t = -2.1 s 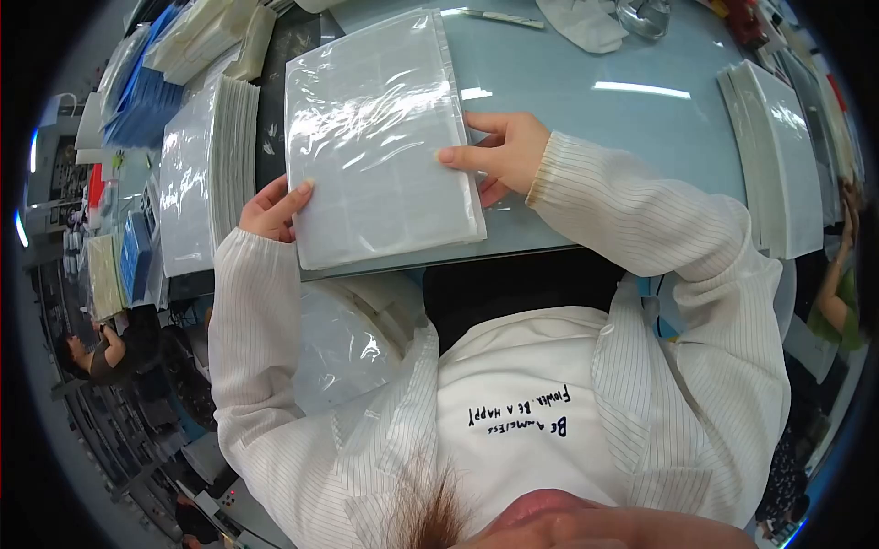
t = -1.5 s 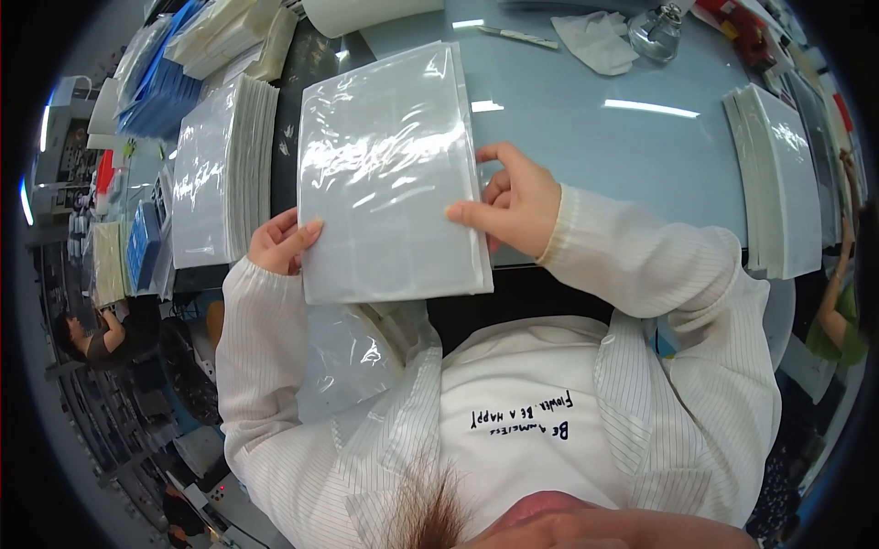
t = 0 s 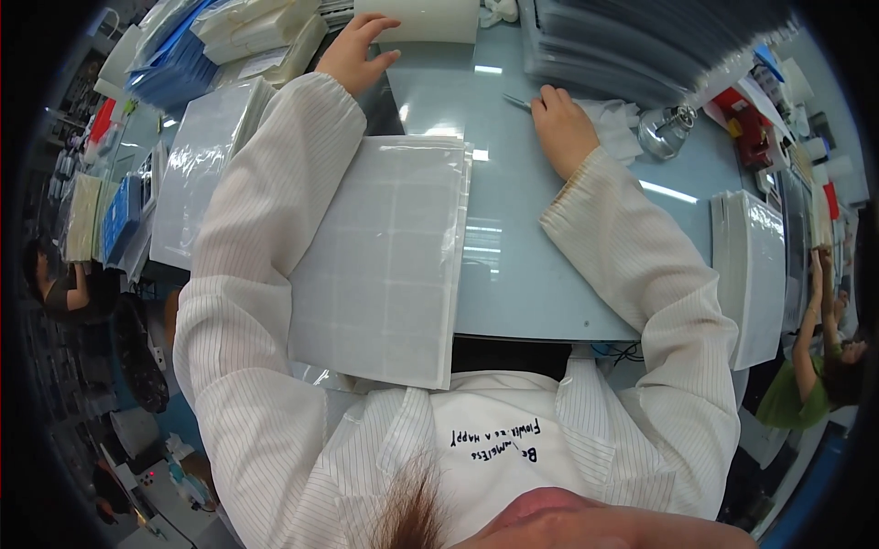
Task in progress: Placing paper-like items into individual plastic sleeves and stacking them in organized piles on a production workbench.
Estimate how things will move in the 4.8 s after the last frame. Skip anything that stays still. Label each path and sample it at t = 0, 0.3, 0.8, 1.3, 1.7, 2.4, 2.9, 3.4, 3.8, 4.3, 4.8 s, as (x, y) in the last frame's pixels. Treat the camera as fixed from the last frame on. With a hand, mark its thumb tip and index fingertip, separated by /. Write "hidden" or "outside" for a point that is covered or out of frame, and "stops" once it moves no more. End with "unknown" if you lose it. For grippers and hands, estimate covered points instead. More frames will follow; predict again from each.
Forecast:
slim utility knife: (527, 106) (506, 73) (476, 26) (489, 19) (469, 31) (437, 51) hidden hidden hidden (529, 110) (529, 110)
roll of clear plastic film: (418, 16) (418, 23) (402, 39) (416, 15) stops
left hand: (396, 52)/(399, 24) (391, 64)/(396, 45) (376, 59)/(351, 72) (388, 60)/(368, 75) (390, 96)/(375, 101) (378, 93)/(379, 96) (388, 97)/(381, 93) (388, 98)/(384, 85) (378, 91)/(385, 78) (295, 21)/(313, 12) (249, 145)/(263, 125)
right hand: (546, 119)/(539, 105) (514, 81)/(516, 80) (446, 24)/(467, 12) (458, 16)/(465, 14) outside (431, 65)/(438, 56) (390, 63)/(393, 56) (428, 45)/(431, 48) (508, 80)/(505, 76) (421, 6)/(412, 5) (447, 157)/(411, 136)

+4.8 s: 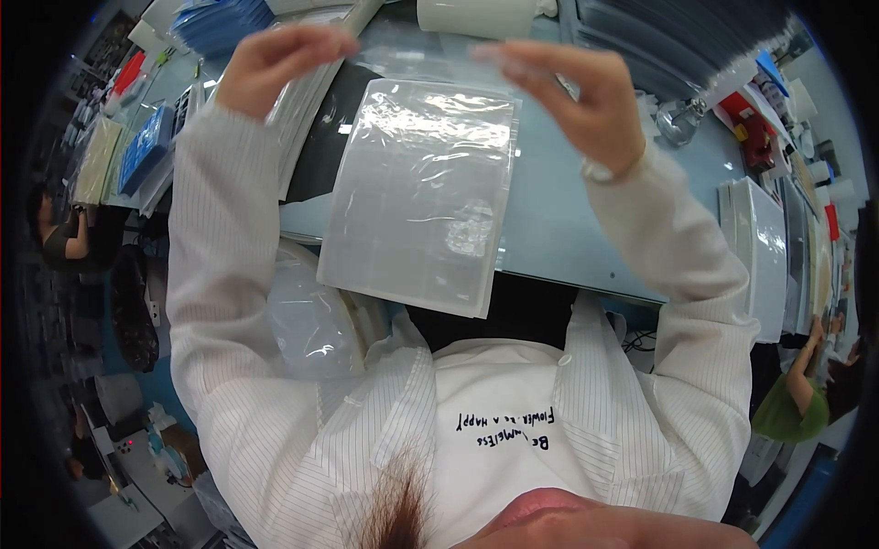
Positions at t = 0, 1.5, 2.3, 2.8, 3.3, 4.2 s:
bundle of clear plastic pocket sleeves: (422, 192) (428, 195) (424, 185) (409, 200) (417, 194) (253, 109)
left hand: (322, 59)/(340, 43) (464, 174)/(505, 131) (393, 281)/(401, 227) (295, 247)/(306, 247) (340, 247)/(326, 235) (162, 137)/(165, 132)
right hand: (514, 81)/(487, 60) (464, 348)/(466, 276) (477, 348)/(470, 296) (511, 208)/(518, 177) (470, 182)/(479, 163) (302, 51)/(337, 60)

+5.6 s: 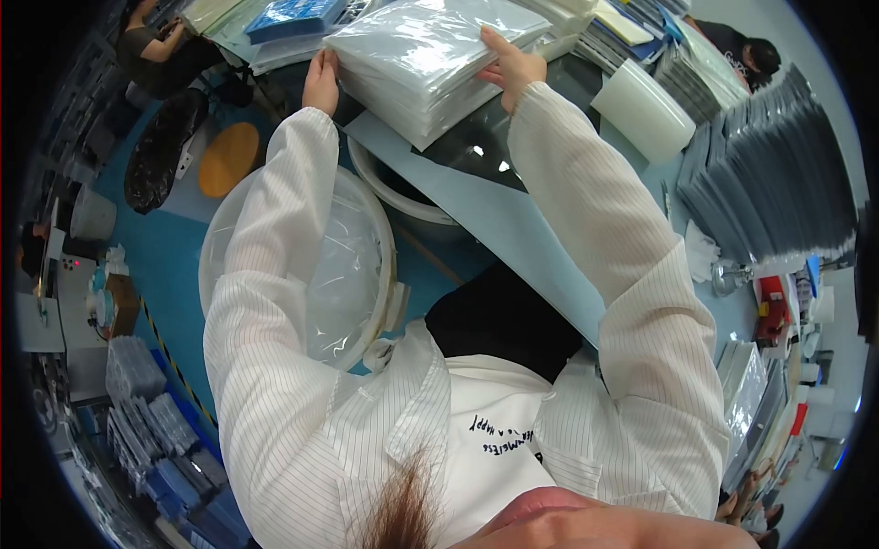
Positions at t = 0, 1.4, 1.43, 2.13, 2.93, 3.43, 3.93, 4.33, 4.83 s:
bundle of clear plastic pocket sleeves: (429, 44) (454, 32) stops
left hand: (316, 53)/(318, 50) (597, 147)/(601, 138) (597, 150)/(602, 141) (594, 157)/(633, 110) (620, 156)/(649, 132) (613, 153)/(633, 139) (613, 155)/(630, 146) (616, 153)/(629, 148) (597, 174)/(600, 176)
right hand: (477, 31)/(488, 48) (641, 194)/(652, 189) (641, 185)/(656, 178) (665, 104)/(647, 108) (676, 122)/(651, 124) (666, 133)/(644, 129) (663, 132)/(644, 128) (663, 133)/(645, 128) (673, 125)/(651, 127)

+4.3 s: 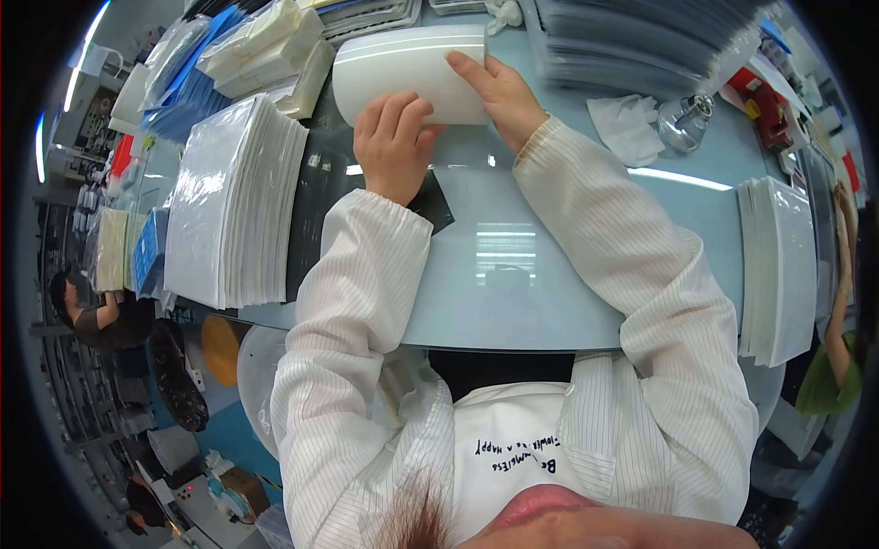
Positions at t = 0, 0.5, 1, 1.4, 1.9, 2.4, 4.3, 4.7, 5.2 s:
roll of clear plastic film: (411, 75) (421, 71) (428, 47) (440, 40) (469, 37) (444, 42) stops
bundle of clear plastic pocket sleeves: (786, 268) (786, 268) (786, 268) (786, 268) (786, 268) (786, 268) (771, 249) (753, 228) (433, 169)
left hand: (434, 122)/(433, 110) (435, 161)/(436, 164) (439, 188)/(439, 183) (432, 372)/(432, 366) (437, 447)/(436, 436) (433, 367)/(448, 339) (720, 284)/(702, 281) (724, 184)/(707, 169) (354, 135)/(347, 120)
right hand: (451, 54)/(444, 60) (458, 30)/(454, 48) (449, 9)/(450, 25) outside/(451, 3) outside (472, 19)/outside (797, 236)/(793, 244) (792, 232)/(784, 237) (492, 141)/(521, 132)

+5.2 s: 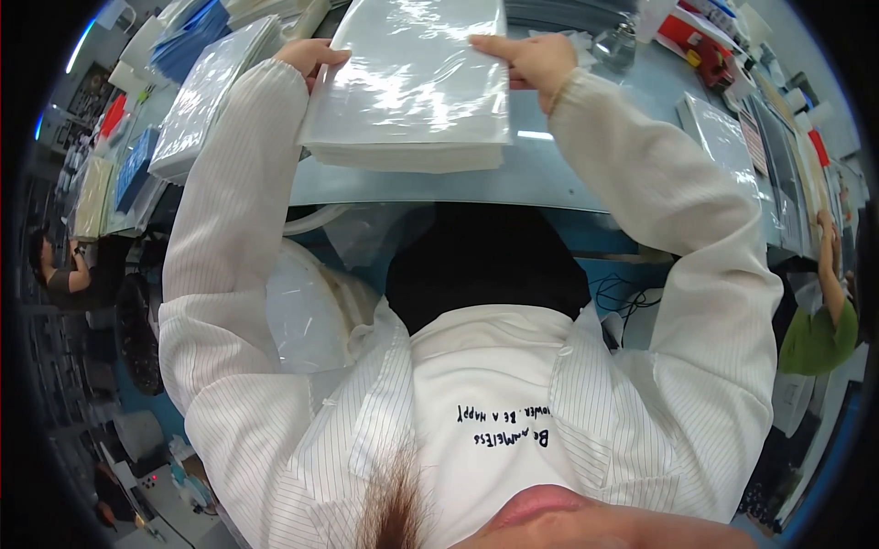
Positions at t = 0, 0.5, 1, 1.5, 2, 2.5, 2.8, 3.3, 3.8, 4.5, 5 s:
bundle of clear plastic pocket sleeves: (415, 71) (400, 89) (400, 107) (383, 110) (378, 107) (378, 107) (378, 107) (378, 107) (399, 103) (403, 115) (405, 116)
left hand: (349, 51)/(343, 47) (343, 79)/(339, 72) (347, 90)/(342, 80) (336, 161)/(343, 133) (274, 179)/(279, 157) (318, 187)/(313, 157) (286, 114)/(293, 105) (336, 91)/(337, 92) (350, 108)/(340, 104) (337, 124)/(347, 91) (324, 145)/(323, 142)
right hand: (467, 45)/(493, 54) (451, 63)/(480, 73) (452, 79)/(484, 89) (479, 178)/(470, 154) (412, 233)/(375, 230) (428, 169)/(418, 148) (450, 122)/(446, 109) (458, 82)/(456, 78) (469, 95)/(473, 70) (431, 157)/(406, 72) (470, 118)/(482, 145)

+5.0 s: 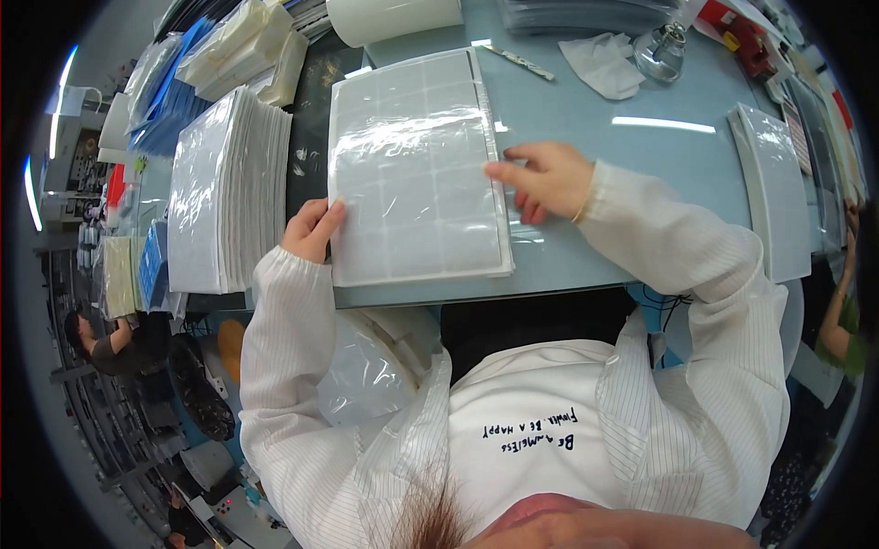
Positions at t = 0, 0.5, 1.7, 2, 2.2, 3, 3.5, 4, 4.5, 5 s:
roll of clear plastic film: (394, 15) (394, 15) (394, 15) (393, 37) (399, 4) stops
bundle of clear plastic pocket sleeves: (416, 167) (411, 163) (417, 235) (420, 234) (420, 234) (421, 239) (425, 241) stops
left hand: (340, 210)/(337, 198) (352, 202)/(345, 185) (370, 164)/(363, 129) (379, 104)/(378, 71) (403, 61)/(404, 32) (431, 71)/(432, 67) (452, 125)/(466, 114) (447, 119)/(458, 110) (454, 127)/(467, 111) (456, 120)/(452, 116)
right hand: (487, 167)/(503, 182) (467, 181)/(474, 173) (475, 222)/(515, 221) (532, 149)/(549, 158) (540, 75)/(548, 57) (461, 100)/(465, 105) (475, 106)/(475, 115) (471, 114)/(470, 121) stops

